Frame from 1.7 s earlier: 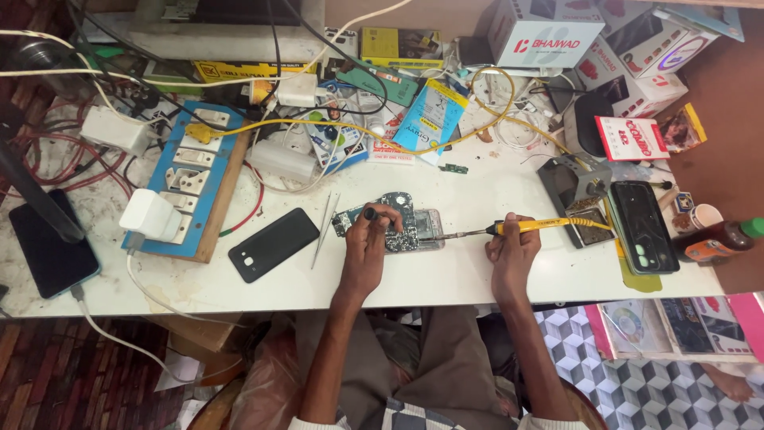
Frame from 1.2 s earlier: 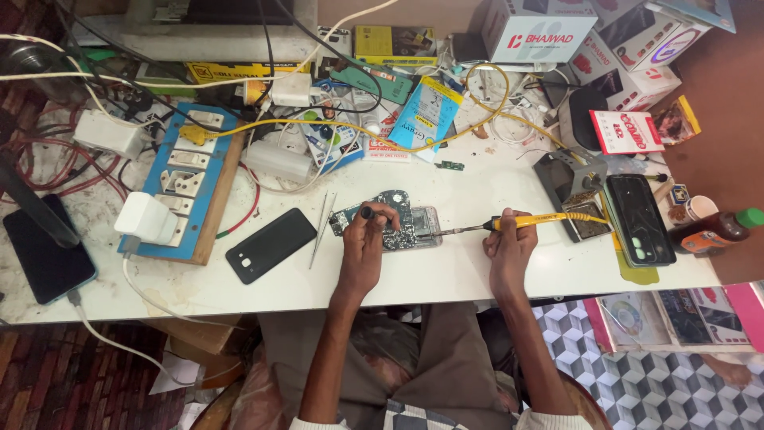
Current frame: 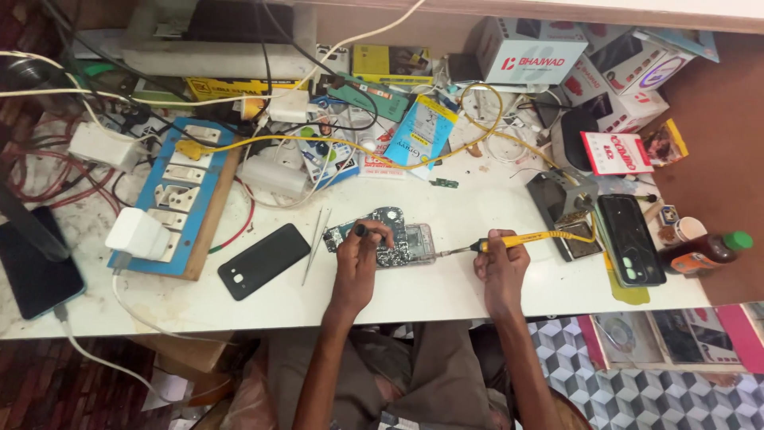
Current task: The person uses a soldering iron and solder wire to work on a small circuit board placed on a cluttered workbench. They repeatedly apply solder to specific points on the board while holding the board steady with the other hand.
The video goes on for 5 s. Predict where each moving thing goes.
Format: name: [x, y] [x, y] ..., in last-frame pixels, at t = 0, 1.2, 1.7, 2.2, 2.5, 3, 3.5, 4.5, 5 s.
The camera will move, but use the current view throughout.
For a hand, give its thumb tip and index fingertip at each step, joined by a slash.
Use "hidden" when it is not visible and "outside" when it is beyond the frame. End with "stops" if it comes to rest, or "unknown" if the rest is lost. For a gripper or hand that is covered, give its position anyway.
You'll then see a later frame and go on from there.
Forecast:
yellow soldering iron: [503, 242] [491, 258] stops
right hand: [495, 231]/[491, 239] [495, 243]/[490, 251] [497, 245]/[493, 253] [497, 247]/[494, 255] [501, 248]/[497, 255] [502, 248]/[499, 254] [503, 247]/[498, 254] [496, 245]/[491, 254] [496, 247]/[493, 254]

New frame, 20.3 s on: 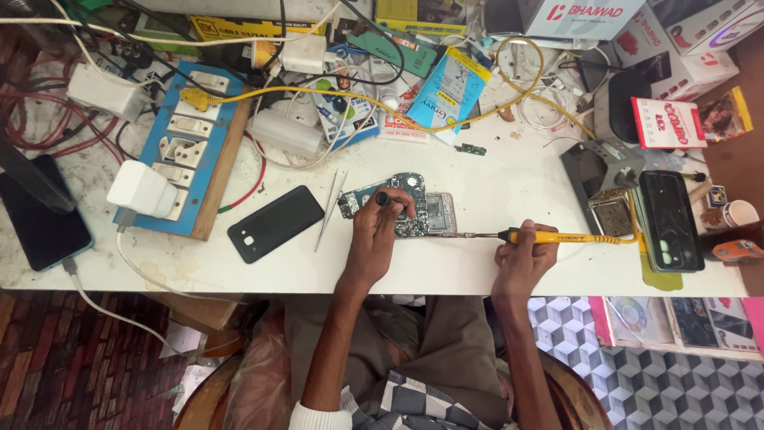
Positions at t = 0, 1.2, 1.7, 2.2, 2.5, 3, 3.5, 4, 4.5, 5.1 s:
yellow soldering iron: [524, 236] [522, 235] [529, 238] [531, 240] [533, 238] [527, 235] [531, 228] [534, 229] [538, 221] [530, 222]
green phone circuit board: [399, 205] [399, 208] [403, 206] [410, 208] [415, 209] [409, 208] [404, 207] [405, 207] [400, 211] [401, 213]
right hand: [530, 221]/[528, 230] [527, 220]/[525, 227] [534, 223]/[530, 230] [536, 227]/[528, 234] [536, 224]/[528, 233] [531, 221]/[522, 230] [538, 214]/[529, 221] [542, 216]/[534, 223] [546, 207]/[537, 219] [537, 208]/[527, 215]

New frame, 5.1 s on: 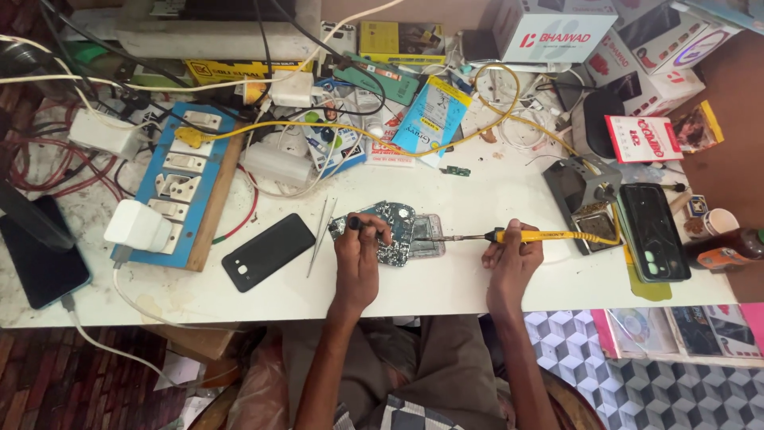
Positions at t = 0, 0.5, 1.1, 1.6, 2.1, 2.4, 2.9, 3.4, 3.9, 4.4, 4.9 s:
slim black hand tool: [355, 223] [370, 233] [339, 221] [352, 221] stops
left hand: [370, 225]/[384, 229] [385, 226]/[393, 237] [353, 220]/[367, 228] [363, 224]/[383, 224] [373, 223]/[387, 226] [374, 222]/[389, 226] [375, 223]/[389, 226] stops

